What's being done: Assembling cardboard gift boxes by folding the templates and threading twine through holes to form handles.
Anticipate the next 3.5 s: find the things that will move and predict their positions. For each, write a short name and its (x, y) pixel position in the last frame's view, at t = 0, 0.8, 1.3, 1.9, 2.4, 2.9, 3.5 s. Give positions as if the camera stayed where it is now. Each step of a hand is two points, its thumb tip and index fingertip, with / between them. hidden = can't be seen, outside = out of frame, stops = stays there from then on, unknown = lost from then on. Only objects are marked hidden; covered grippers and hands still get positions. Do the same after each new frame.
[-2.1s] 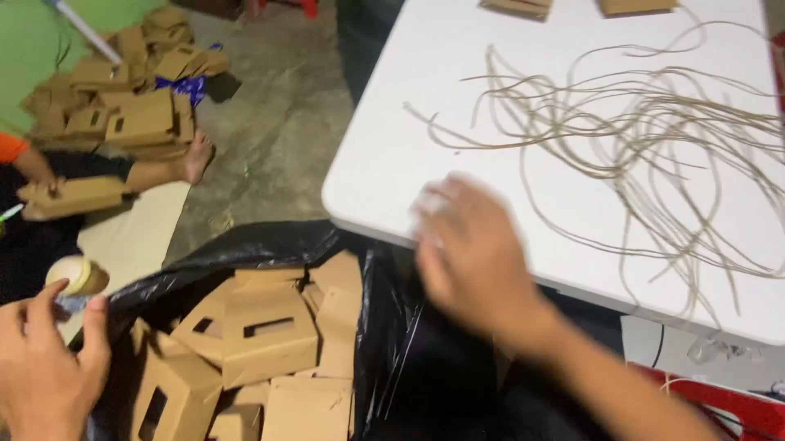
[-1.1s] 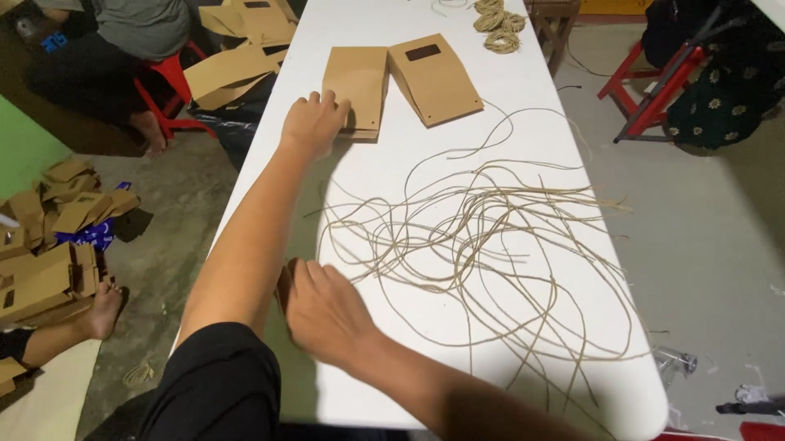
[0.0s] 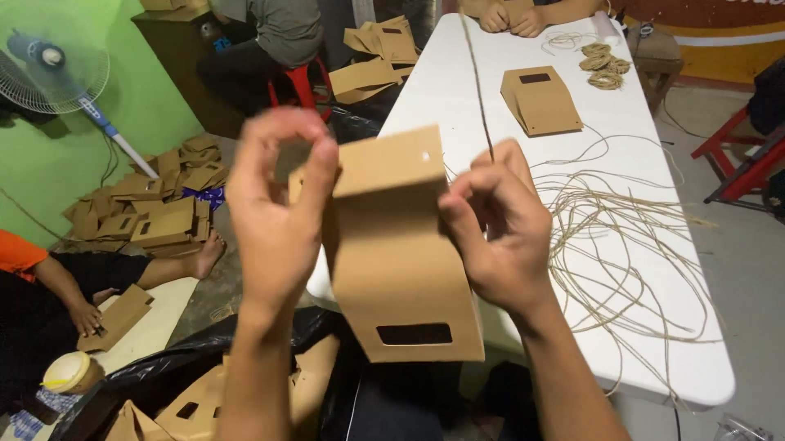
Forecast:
brown cardboard gift box with window: (395, 251) (468, 371) (459, 374) (433, 333) (426, 325) (425, 323) (427, 329)
strand of twine: (482, 110) (559, 283) (547, 287) (552, 302) (507, 355) (479, 312) (473, 320)
left hand: (330, 143)/(321, 133) (444, 321)/(440, 337) (456, 332)/(446, 331) (394, 294)/(379, 320) (387, 294)/(379, 314) (386, 296)/(381, 306) (402, 307)/(393, 313)
right hand: (445, 197)/(448, 209) (537, 326)/(519, 299) (503, 332)/(505, 356) (548, 319)/(539, 318) (532, 331)/(508, 341) (503, 338)/(483, 355) (487, 349)/(467, 332)

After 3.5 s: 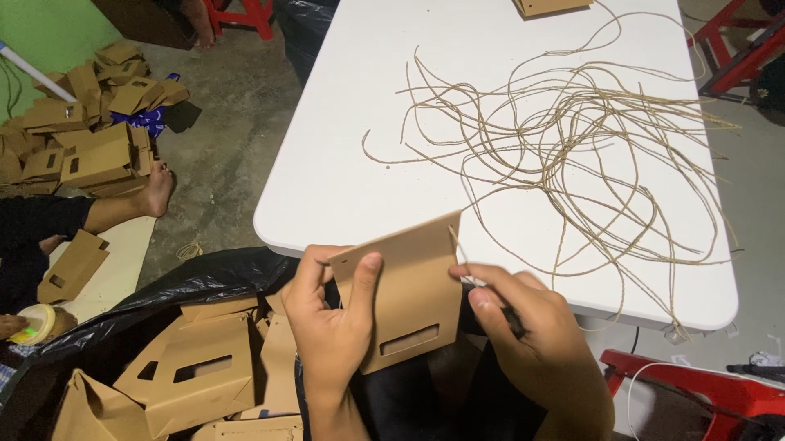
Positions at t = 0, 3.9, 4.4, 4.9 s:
brown cardboard gift box with window: (407, 294) (473, 281) (441, 280) (447, 329)
strand of twine: (461, 260) (598, 260) (534, 289) (480, 314)
left hand: (373, 255)/(363, 263) (371, 289)/(366, 342) (494, 282)/(405, 216) (461, 312)/(441, 238)
right hand: (479, 295)/(454, 273) (612, 238)/(585, 269) (532, 281)/(526, 330) (484, 368)/(495, 408)

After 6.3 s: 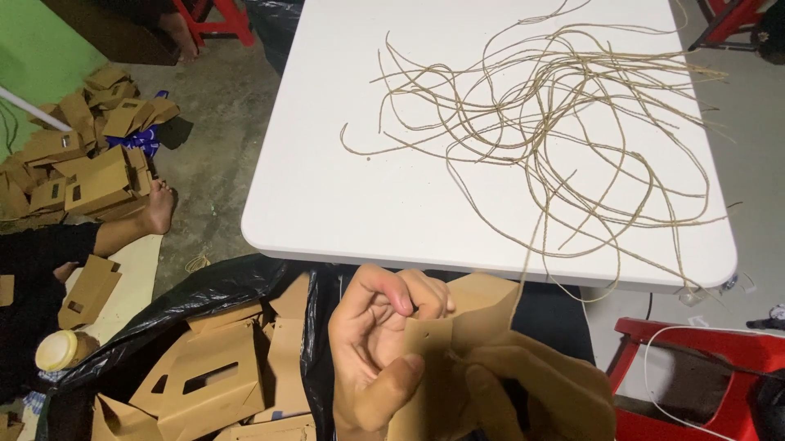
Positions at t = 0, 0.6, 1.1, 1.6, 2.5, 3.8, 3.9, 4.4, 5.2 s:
brown cardboard gift box with window: (442, 361) (445, 358) (455, 341) (419, 354) (436, 369) (457, 408) (457, 412) (491, 391) (545, 357)
strand of twine: (516, 306) (524, 292) (516, 291) (534, 300) (537, 293) (526, 301) (533, 301) (544, 316) (556, 319)
left hand: (418, 356)/(407, 316) (427, 339)/(403, 316) (437, 379)/(445, 301) (400, 331)/(428, 300) (412, 348)/(450, 300) (434, 386)/(457, 381) (454, 384)/(465, 377) (519, 401)/(491, 410) (472, 296)/(482, 298)
right hand: (473, 357)/(462, 382) (443, 339)/(433, 327) (447, 351)/(437, 372) (443, 336)/(433, 348) (453, 335)/(445, 356) (499, 395)/(520, 420) (502, 399)/(522, 420) (569, 431)/outside (782, 354)/(533, 261)

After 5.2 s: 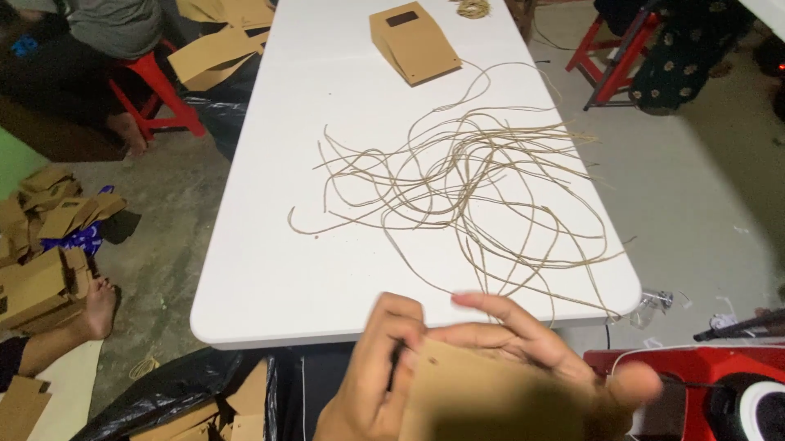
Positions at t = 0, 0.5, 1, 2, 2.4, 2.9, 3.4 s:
brown cardboard gift box with window: (478, 398) (442, 381) (454, 365) (458, 374) (458, 380) (453, 377) (456, 363)
strand of twine: (485, 361) (493, 361) (376, 290) (380, 326) (376, 327) (350, 337) (424, 376)
left hand: (409, 352)/(421, 352) (357, 321)/(366, 330) (343, 276)/(348, 273) (379, 322)/(383, 306) (375, 324)/(381, 322) (259, 348)/(261, 345) (384, 339)/(378, 277)
right hand: (634, 359)/(463, 310) (465, 338)/(444, 336) (476, 301)/(464, 304) (488, 294)/(488, 257) (480, 298)/(475, 272) (468, 306)/(464, 290) (496, 292)/(496, 274)

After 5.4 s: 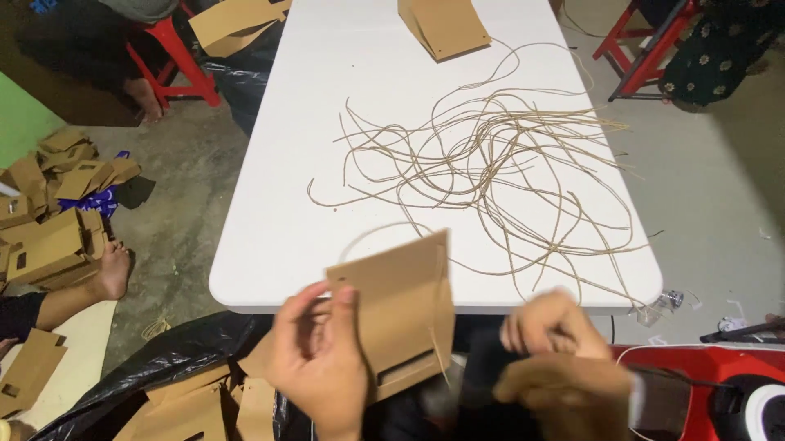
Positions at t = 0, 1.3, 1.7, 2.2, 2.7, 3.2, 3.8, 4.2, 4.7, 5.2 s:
brown cardboard gift box with window: (399, 312) (463, 311) (462, 310) (455, 311) (463, 309) (482, 299) (460, 380) (465, 377) (433, 420) (438, 395)
strand of twine: (435, 325) (469, 314) (475, 316) (482, 321) (485, 327) (470, 315) (478, 316) (459, 354) (445, 380) (442, 341)
left hand: (349, 294)/(328, 287) (447, 310)/(444, 312) (456, 316)/(453, 321) (469, 331)/(466, 325) (466, 318)/(462, 331) (465, 318)/(452, 305) (449, 319)/(450, 300) (430, 362)/(456, 338) (432, 361)/(449, 354) (427, 313)/(434, 320)
right hand: (534, 386)/(508, 397) (493, 324)/(488, 330) (500, 325)/(496, 345) (507, 334)/(499, 355) (500, 337)/(499, 353) (483, 326)/(485, 332) (472, 312)/(469, 315) (468, 350)/(470, 352) (463, 351)/(466, 355) (454, 333)/(457, 317)

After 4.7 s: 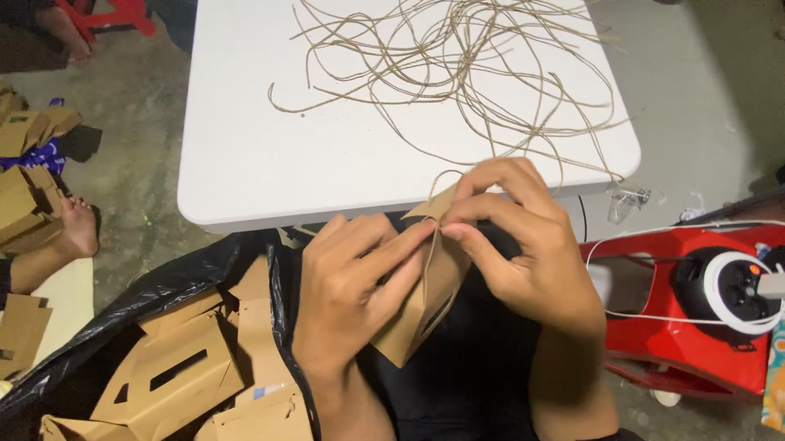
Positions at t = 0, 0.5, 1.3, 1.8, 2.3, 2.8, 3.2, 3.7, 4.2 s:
brown cardboard gift box with window: (423, 288) (426, 269) (468, 218) (461, 230) (469, 226) (497, 187) (475, 202) (490, 201) (485, 201)
strand of twine: (432, 251) (426, 220) (393, 177) (398, 173) (385, 173) (395, 241) (407, 229) (411, 202) (414, 220)
left hand: (418, 238)/(434, 226) (409, 196)/(416, 203) (325, 204)/(329, 201) (334, 182)/(338, 184) (343, 184)/(349, 191) (387, 232)/(387, 250) (397, 222)/(398, 231) (403, 200)/(402, 186) (407, 207)/(406, 207)
right hand: (448, 220)/(451, 224) (437, 207)/(440, 194) (490, 184)/(483, 147) (469, 170)/(439, 166) (438, 172)/(420, 153) (404, 236)/(379, 221) (411, 229)/(396, 239) (435, 199)/(421, 214) (425, 213)/(415, 231)

